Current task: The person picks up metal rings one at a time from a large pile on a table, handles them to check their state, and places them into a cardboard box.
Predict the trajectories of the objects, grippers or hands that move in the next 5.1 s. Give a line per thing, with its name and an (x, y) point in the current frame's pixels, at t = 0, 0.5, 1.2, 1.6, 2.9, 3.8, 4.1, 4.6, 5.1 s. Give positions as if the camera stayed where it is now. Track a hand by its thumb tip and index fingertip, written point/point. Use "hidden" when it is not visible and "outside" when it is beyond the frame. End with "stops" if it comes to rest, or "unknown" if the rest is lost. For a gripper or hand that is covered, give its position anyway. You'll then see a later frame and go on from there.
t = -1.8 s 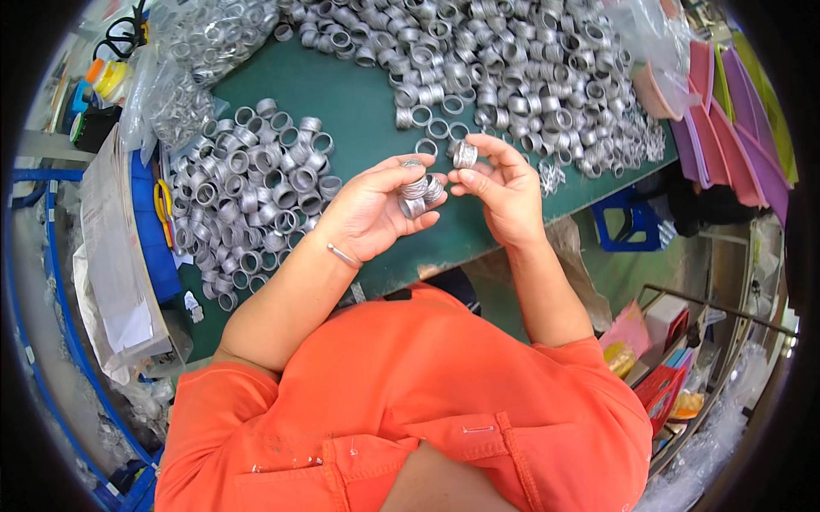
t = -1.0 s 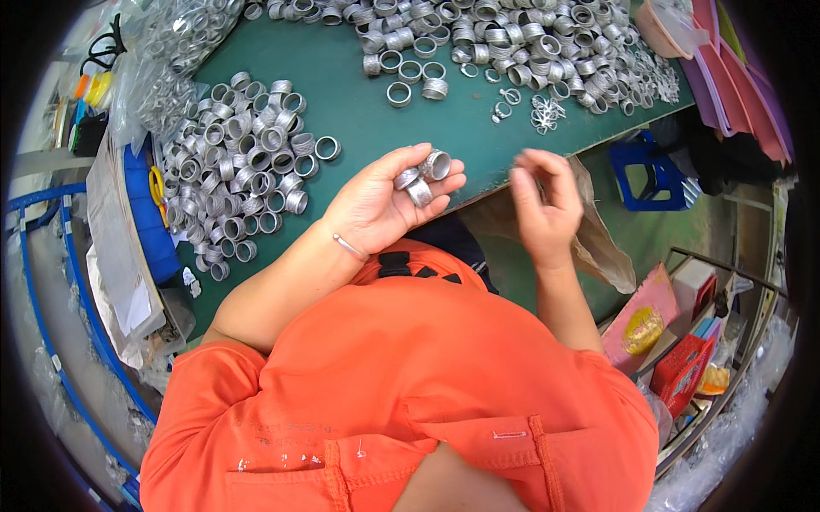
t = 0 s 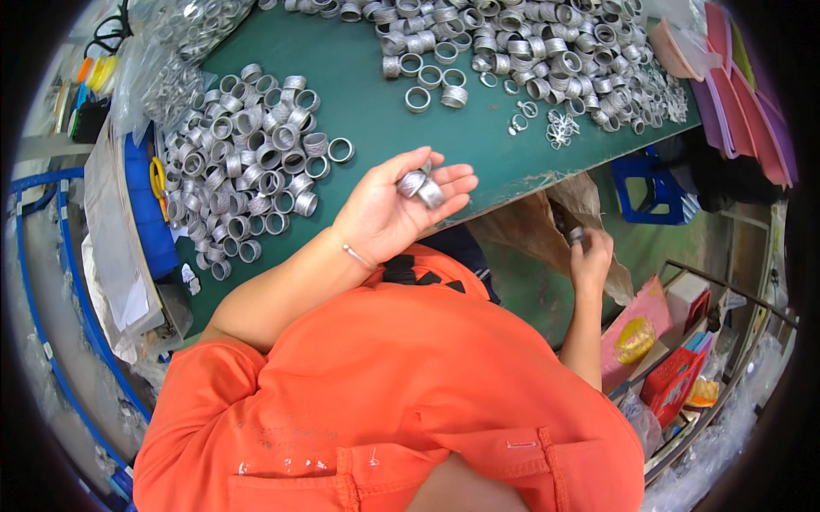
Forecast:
threaded metal ring: (430, 195) (416, 182) hidden hidden hidden hidden hidden hidden hidden
threaded metal ring: (411, 183) (379, 179) (420, 170) (419, 170) hidden hidden hidden hidden hidden
threaded metal ring: hidden (386, 158) (417, 149) (375, 140) (422, 176) (376, 18) (408, 7) (435, 86) (579, 211)
left hand: (421, 150)/(440, 161) (373, 140)/(400, 147) (401, 140)/(422, 126) (359, 137)/(371, 122) (410, 164)/(438, 143) (371, 30)/(370, 17) (399, 12)/(394, 14) (410, 82)/(423, 72) (422, 141)/(417, 101)
right hand: (585, 233)/(592, 224) (420, 199)/(426, 168) (473, 204)/(500, 178) (417, 194)/(450, 124) (564, 198)/(565, 189) (535, 152)/(536, 136) (420, 44)/(420, 11) (435, 107)/(449, 65) (579, 209)/(578, 197)

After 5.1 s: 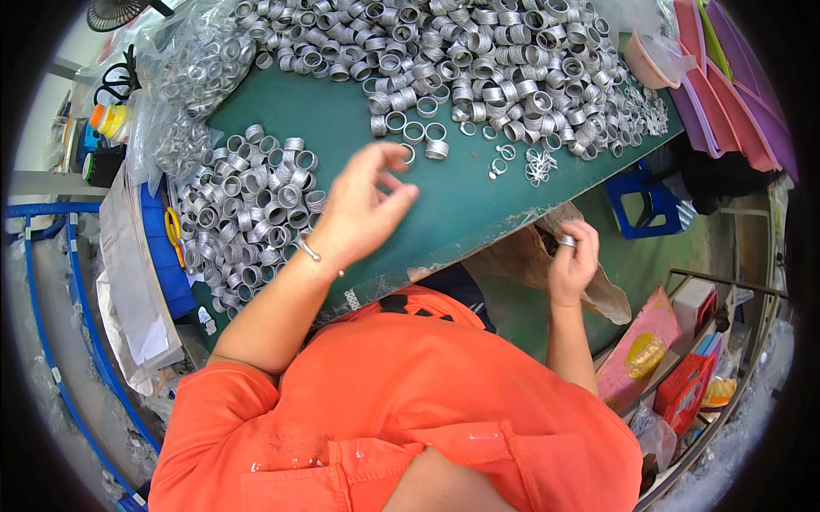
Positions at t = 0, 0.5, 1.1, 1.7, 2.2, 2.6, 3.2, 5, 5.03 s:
threaded metal ring: (437, 150) (437, 150) (462, 188) (401, 216) (391, 208) (389, 203) hidden (315, 183) (315, 183)
threaded metal ring: (405, 154) (408, 159) (411, 165) (406, 173) (429, 194) (431, 201) (433, 203) hidden hidden
threaded metal ring: (414, 131) (414, 131) (414, 131) (414, 131) (414, 131) (414, 131) (414, 131) (395, 214) (386, 215)
left hand: (410, 192)/(403, 155) (433, 144)/(384, 88) (402, 183)/(406, 167) (405, 230)/(397, 198) (392, 227)/(385, 188) (366, 203)/(389, 198) (332, 186)/(332, 169) (388, 222)/(385, 191) (379, 219)/(377, 191)
right hand: (566, 237)/(564, 226) (462, 164)/(464, 141) (462, 184)/(455, 172) (441, 196)/(431, 183) (431, 210)/(448, 158) (433, 220)/(453, 160) (436, 220)/(457, 162) (415, 202)/(400, 210) (407, 204)/(398, 211)

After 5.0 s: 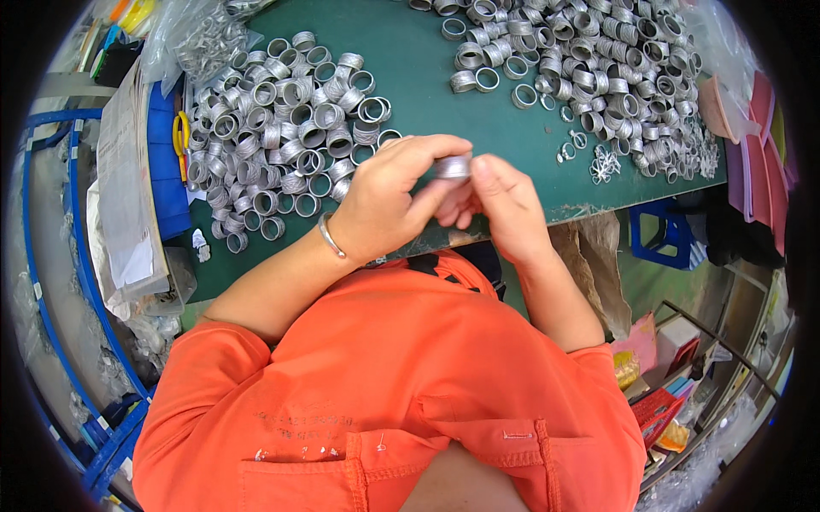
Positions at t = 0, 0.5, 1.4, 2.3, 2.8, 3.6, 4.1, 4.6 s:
threaded metal ring: (452, 168) (321, 127) hidden hidden hidden hidden hidden hidden
threaded metal ring: (463, 81) (463, 79) (475, 140) hidden hidden hidden hidden hidden
threaded metal ring: hidden hidden (469, 58) (474, 56) (475, 111) (490, 158) (503, 176) hidden
left hand: (440, 170)/(450, 139) (313, 130)/(330, 100) (452, 147)/(460, 126) (465, 74)/(459, 32) (469, 114)/(464, 98) (470, 136)/(474, 138) (484, 158)/(482, 170) (483, 150)/(491, 121)
right hand: (476, 162)/(460, 167) (480, 82)/(480, 72) (466, 161)/(500, 111) (604, 260)/(612, 255) (495, 122)/(498, 98) (483, 178)/(513, 135) (496, 196)/(514, 178) (601, 260)/(608, 254)

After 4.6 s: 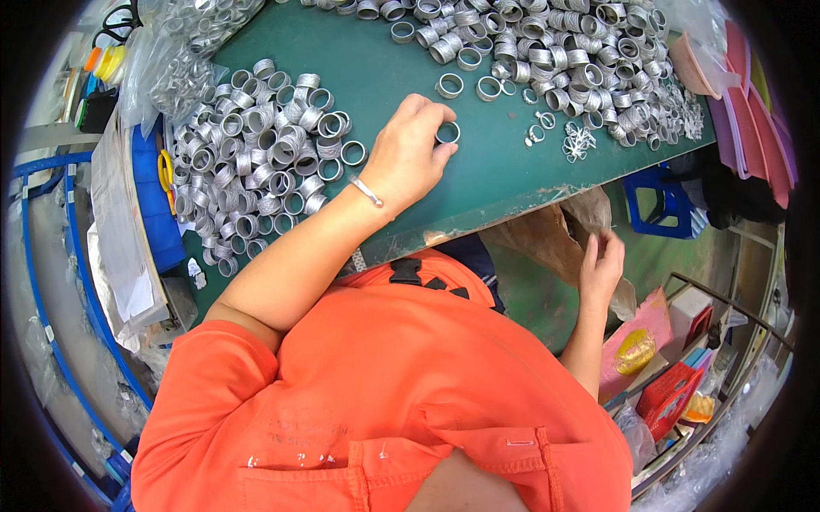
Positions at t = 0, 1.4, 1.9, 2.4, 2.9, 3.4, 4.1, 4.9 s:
threaded metal ring: (450, 86) (448, 85) (481, 151) (455, 160) (279, 123) hidden hidden hidden
threaded metal ring: (488, 88) (488, 88) (488, 88) (488, 88) (471, 102) (449, 151) (600, 228) hidden
threaded metal ring: (469, 58) (469, 58) (469, 58) (469, 58) (469, 58) (469, 58) (469, 58) (481, 91)
threaded metal ring: (402, 32) (402, 32) (402, 32) (402, 32) (402, 32) (402, 32) (402, 32) (385, 20)
left hand: (447, 147)/(449, 117) (445, 108)/(444, 77) (465, 167)/(464, 112) (447, 164)/(447, 138) (267, 134)/(282, 115) (448, 172)/(434, 112) (386, 116)/(386, 75) (373, 43)/(379, 7)
right hand: (593, 240)/(600, 232) (597, 244)/(601, 238) (502, 147)/(498, 125) (456, 181)/(476, 145) (474, 118)/(481, 105) (472, 158)/(489, 123) (596, 229)/(601, 225) (480, 105)/(486, 99)

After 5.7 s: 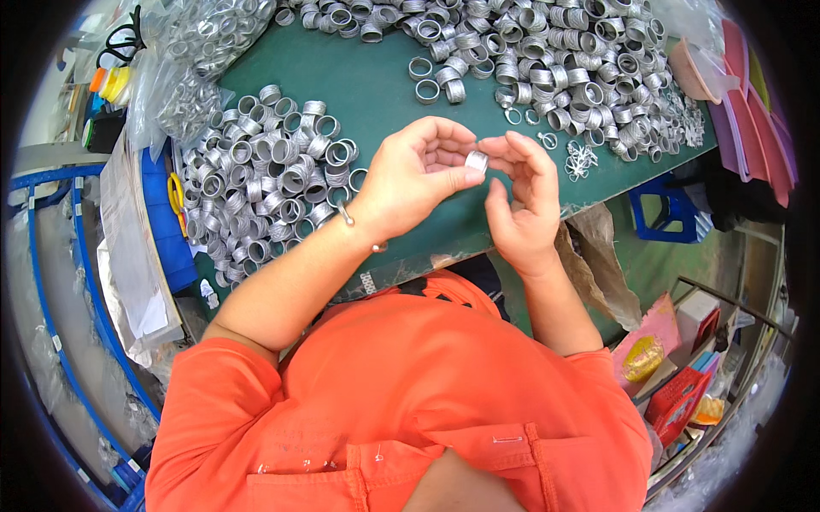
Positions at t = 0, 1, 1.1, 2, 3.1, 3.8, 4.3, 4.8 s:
threaded metal ring: (455, 91) (454, 88) (456, 90) (430, 145) hidden hidden hidden hidden
threaded metal ring: (427, 90) (427, 90) (427, 90) (427, 90) (426, 165) (372, 124) stops
threaded metal ring: (419, 68) (419, 68) (419, 68) (419, 68) (419, 68) (419, 68) (416, 155) (523, 200)
left hand: (479, 174)/(469, 137) (379, 166)/(360, 124) (391, 166)/(373, 123) (372, 160)/(341, 116) (418, 180)/(402, 138) (375, 169)/(373, 153) (409, 172)/(391, 138) (449, 218)/(451, 187)
right hand: (489, 180)/(513, 131) (461, 95)/(476, 87) (464, 94)/(477, 86) (440, 158)/(442, 143) (435, 182)/(450, 138) (407, 129)/(395, 109) (426, 167)/(438, 139) (517, 218)/(533, 202)

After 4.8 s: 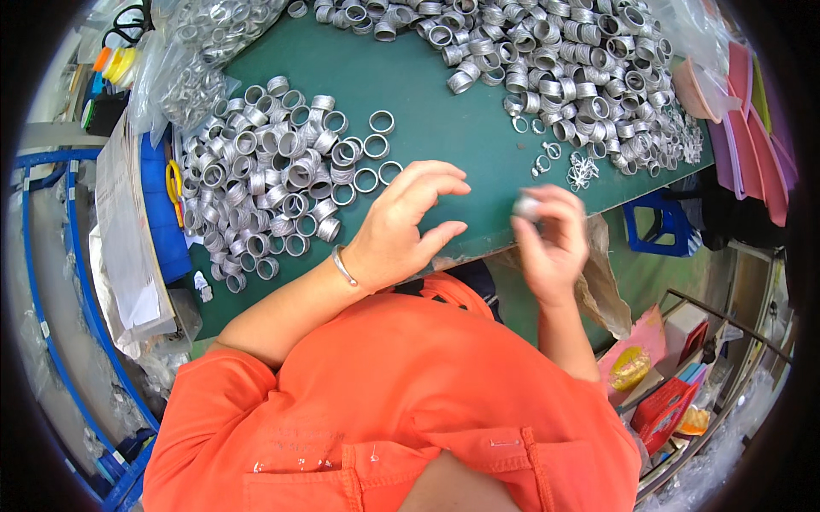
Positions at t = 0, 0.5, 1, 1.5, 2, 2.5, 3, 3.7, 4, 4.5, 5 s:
threaded metal ring: hidden hidden hidden (538, 150) (525, 178) (558, 212) (533, 242) (498, 241) (497, 239) (596, 251) hidden
threaded metal ring: hidden hidden hidden (470, 158) (480, 172) stops
threaded metal ring: hidden hidden hidden hidden hidden hidden (453, 172) (453, 172) (453, 172) (453, 172) (472, 185)
left hand: (455, 220)/(460, 190) (396, 70)/(403, 24) (433, 118)/(458, 77) (438, 167)/(476, 127) (450, 197)/(471, 148) (482, 207)/(485, 170) (496, 255)/(518, 217) (494, 263)/(508, 224) (493, 264)/(506, 225) (472, 232)/(481, 208) (458, 213)/(469, 193)
right hand: (519, 225)/(537, 210) (566, 171)/(574, 151) (449, 118)/(458, 81) (530, 164)/(545, 138) (528, 175)/(535, 160) (570, 215)/(572, 206) (542, 239)/(544, 226) (506, 238)/(496, 236) (502, 240)/(493, 256) (597, 253)/(599, 246) (498, 219)/(505, 211)

